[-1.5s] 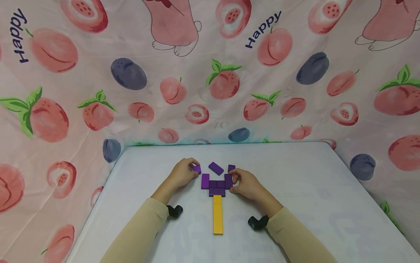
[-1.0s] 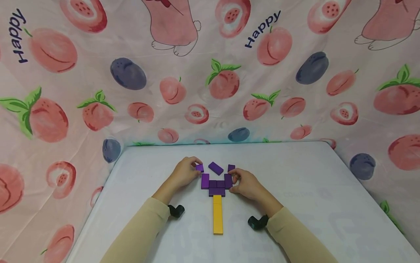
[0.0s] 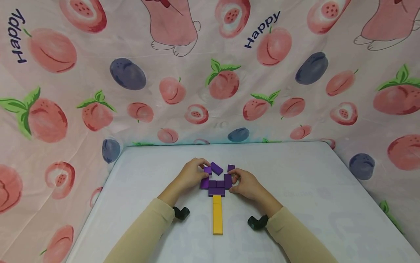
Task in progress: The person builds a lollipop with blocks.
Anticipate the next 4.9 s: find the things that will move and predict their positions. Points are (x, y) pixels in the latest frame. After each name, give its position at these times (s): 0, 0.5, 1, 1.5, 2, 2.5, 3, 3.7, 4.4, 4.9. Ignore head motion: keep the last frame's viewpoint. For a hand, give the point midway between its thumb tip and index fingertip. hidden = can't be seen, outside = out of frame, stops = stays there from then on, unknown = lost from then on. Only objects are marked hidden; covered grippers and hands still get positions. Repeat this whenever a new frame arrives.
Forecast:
small purple square block: (208, 170) (211, 172) (212, 173) (213, 175) stops

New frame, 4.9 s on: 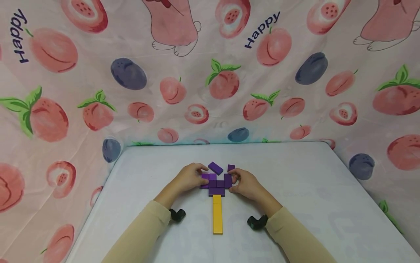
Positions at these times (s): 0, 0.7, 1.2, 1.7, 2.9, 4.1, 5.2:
right hand: (229, 181) (229, 182) (229, 182) (229, 181) (231, 180) (235, 169) (233, 168)

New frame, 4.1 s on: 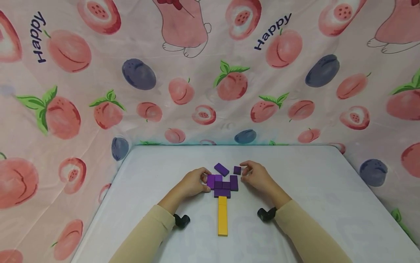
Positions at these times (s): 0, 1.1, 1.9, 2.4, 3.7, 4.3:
small purple square block: (237, 170) (236, 170) (236, 169) (233, 170) (226, 177) (226, 178)
right hand: (242, 171) (239, 170) (239, 170) (235, 171) (228, 177) (228, 177)

